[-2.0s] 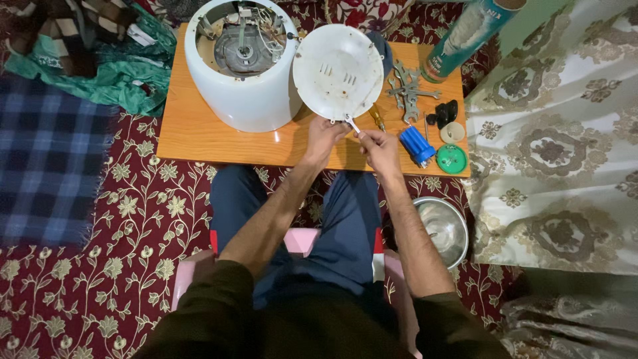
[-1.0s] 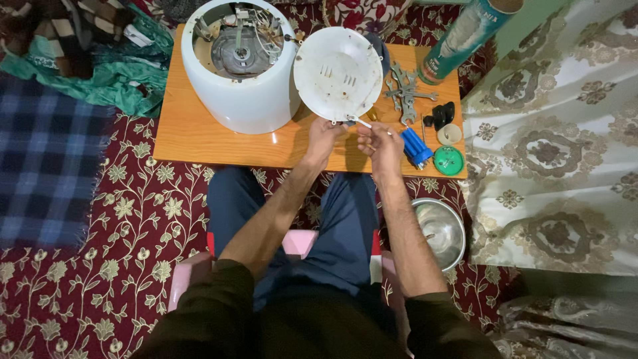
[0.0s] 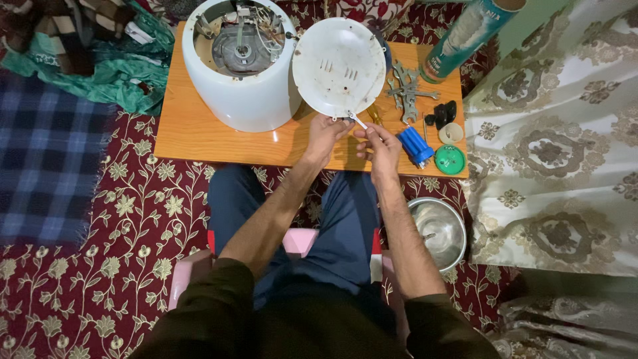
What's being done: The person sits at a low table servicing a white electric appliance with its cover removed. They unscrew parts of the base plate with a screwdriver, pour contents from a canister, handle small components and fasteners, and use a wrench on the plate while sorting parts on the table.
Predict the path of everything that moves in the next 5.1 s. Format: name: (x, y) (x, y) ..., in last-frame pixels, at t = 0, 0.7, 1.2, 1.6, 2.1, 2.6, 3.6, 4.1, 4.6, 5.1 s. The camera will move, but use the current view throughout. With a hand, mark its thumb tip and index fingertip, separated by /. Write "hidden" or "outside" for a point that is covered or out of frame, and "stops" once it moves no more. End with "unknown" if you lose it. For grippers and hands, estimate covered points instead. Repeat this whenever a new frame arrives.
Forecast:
white round base plate: (338, 67) (339, 70) (342, 69) (342, 68) (343, 67) (346, 72) (339, 62) (331, 71) (325, 61) (320, 64)
small silver wrench: (361, 124) (378, 115) (366, 122) (360, 125) (360, 123) (360, 123) (354, 119) (354, 120) (357, 117) (354, 115)
left hand: (349, 120)/(349, 109) (347, 121)/(349, 108) (348, 122)/(351, 109) (349, 120)/(351, 109) (347, 123)/(349, 112) (348, 126)/(350, 113) (346, 118)/(345, 106) (343, 122)/(341, 102) (343, 115)/(343, 97) (333, 110)/(336, 97)
right hand: (370, 129)/(364, 123) (383, 115)/(381, 110) (369, 121)/(362, 124) (366, 125)/(362, 128) (364, 124)/(361, 125) (365, 124)/(369, 126) (357, 120)/(356, 130) (361, 122)/(358, 128) (362, 118)/(357, 122) (359, 116)/(354, 123)

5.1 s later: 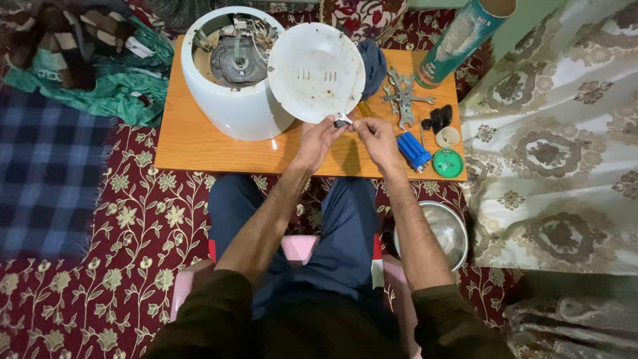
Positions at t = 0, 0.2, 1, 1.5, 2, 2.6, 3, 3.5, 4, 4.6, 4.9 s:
right hand: (356, 122)/(351, 130) (354, 123)/(350, 130) (352, 124)/(344, 131) (356, 122)/(352, 129) (353, 125)/(348, 134) (347, 126)/(339, 131) (357, 119)/(353, 128) (347, 128)/(339, 137) (356, 123)/(351, 132) (345, 127)/(335, 136) (356, 129)/(347, 136)

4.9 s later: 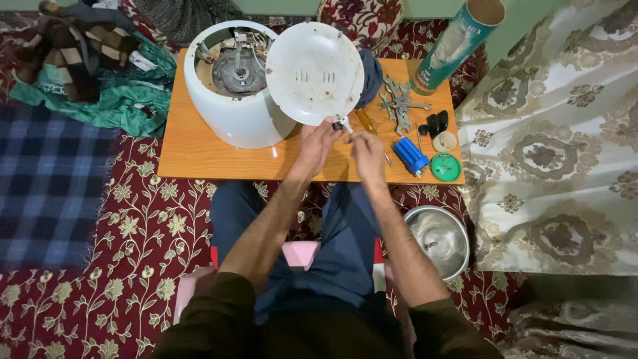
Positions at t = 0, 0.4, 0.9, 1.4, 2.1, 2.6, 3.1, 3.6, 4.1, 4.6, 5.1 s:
small silver wrench: (350, 130) (349, 126) (337, 129) (347, 129) (345, 130) (338, 131) (342, 130) (362, 117) (344, 126) (347, 127) (340, 127)
right hand: (354, 135)/(346, 142) (357, 130)/(350, 138) (337, 136)/(328, 144) (355, 134)/(351, 144) (353, 134)/(349, 144) (341, 137)/(333, 145) (348, 134)/(343, 145) (368, 123)/(356, 131) (351, 133)/(349, 133) (353, 130)/(350, 131) (347, 133)/(340, 136)

